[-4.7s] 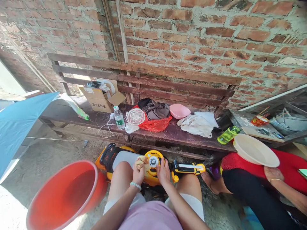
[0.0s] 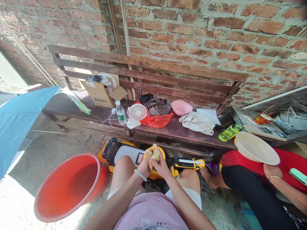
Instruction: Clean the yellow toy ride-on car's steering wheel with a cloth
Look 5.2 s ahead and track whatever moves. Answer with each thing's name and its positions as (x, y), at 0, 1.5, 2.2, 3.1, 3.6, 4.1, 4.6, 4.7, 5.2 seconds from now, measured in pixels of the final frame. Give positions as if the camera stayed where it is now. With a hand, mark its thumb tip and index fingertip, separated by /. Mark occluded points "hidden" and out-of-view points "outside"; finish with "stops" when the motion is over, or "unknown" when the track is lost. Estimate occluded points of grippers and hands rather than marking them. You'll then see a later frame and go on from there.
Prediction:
yellow cleaning cloth: (153, 155) (158, 164) (161, 152) (160, 160) (160, 156) (157, 166) (160, 148) (161, 143) (159, 163)
left hand: (151, 152)/(153, 151) (151, 160)/(147, 152) (147, 169)/(150, 156) (150, 176)/(152, 162) (154, 169)/(154, 168) (152, 170)/(154, 168) (150, 176)/(156, 165) stops
right hand: (153, 160)/(157, 147) (158, 171)/(162, 160) (161, 159)/(159, 151) (160, 164)/(162, 158) (161, 159)/(162, 151) (156, 171)/(158, 163) (159, 156)/(158, 146) (160, 155)/(160, 146) (161, 169)/(162, 162)

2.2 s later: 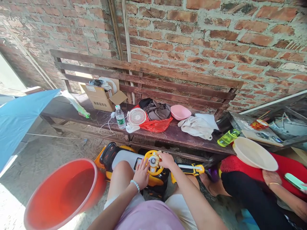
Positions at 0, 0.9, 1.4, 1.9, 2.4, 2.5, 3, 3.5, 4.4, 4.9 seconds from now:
yellow cleaning cloth: (160, 157) (159, 165) (159, 161) (156, 172) (159, 153) (160, 148) (158, 169) (151, 178) (152, 165) (148, 170)
left hand: (146, 175)/(148, 161) (149, 183)/(151, 167) (153, 175)/(153, 173) (151, 176)/(153, 174) (148, 183)/(154, 170) (148, 184)/(154, 170) (147, 183)/(154, 170) (144, 178)/(147, 163) (142, 182)/(147, 163) (145, 180)/(148, 164)
right hand: (160, 164)/(158, 156) (159, 169)/(161, 163) (160, 164)/(161, 156) (155, 177)/(157, 168) (158, 162)/(158, 151) (159, 160)/(159, 150) (160, 175)/(161, 167) (155, 183)/(152, 173) (154, 178)/(153, 167) (152, 172)/(148, 163)

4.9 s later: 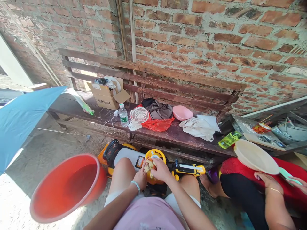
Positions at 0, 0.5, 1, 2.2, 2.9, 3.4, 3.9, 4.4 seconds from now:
yellow cleaning cloth: (149, 167) (152, 163) (156, 167) (154, 163) (152, 154) (151, 161) (154, 166) hidden
left hand: (145, 177)/(149, 161) (143, 178)/(147, 161) (143, 178)/(147, 160) (144, 178)/(148, 160) (143, 177)/(148, 159) (143, 178)/(148, 161) (143, 177)/(148, 160) (151, 178)/(157, 164)
right hand: (153, 169)/(149, 161) (155, 177)/(149, 167) (159, 178)/(156, 168) (157, 174)/(156, 165) (154, 162)/(152, 153) (152, 172)/(148, 166) (160, 179)/(154, 174) unknown

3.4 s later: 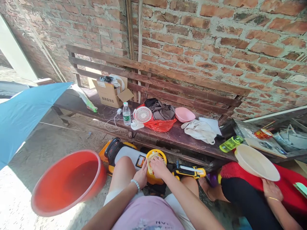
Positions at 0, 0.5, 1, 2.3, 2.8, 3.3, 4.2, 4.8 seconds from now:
yellow cleaning cloth: (153, 161) (156, 166) hidden (179, 167) (191, 170) (188, 170) (177, 162) (181, 169)
left hand: (144, 177)/(150, 160) (143, 177)/(149, 160) (152, 178)/(158, 164) (149, 181)/(157, 166) stops
right hand: (153, 172)/(149, 166) (160, 180)/(155, 174) unknown

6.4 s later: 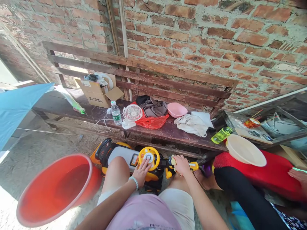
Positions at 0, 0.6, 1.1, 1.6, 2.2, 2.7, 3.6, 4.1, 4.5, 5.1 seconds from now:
yellow cleaning cloth: (174, 164) (187, 168) (177, 169) (176, 169) (184, 169) (187, 167) (187, 166) (174, 159) (189, 167) (174, 158)
right hand: (178, 164)/(173, 159) (190, 165)/(187, 163) (182, 173)/(179, 167) (179, 174)/(176, 165) (186, 171)/(185, 168) (186, 160)/(186, 161) (185, 158)/(186, 160) (174, 159)/(174, 158) (190, 162)/(191, 161) (174, 154)/(174, 149)

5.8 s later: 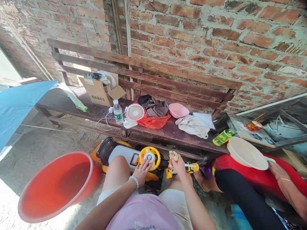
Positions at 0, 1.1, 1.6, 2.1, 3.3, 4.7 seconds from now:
yellow cleaning cloth: (172, 162) (170, 175) (181, 177) (171, 162) (149, 152) (141, 152)
right hand: (172, 156)/(172, 154) (170, 170)/(169, 166) (182, 173)/(182, 170) (171, 162)/(170, 158) (155, 156)/(151, 149) (144, 160)/(139, 155)

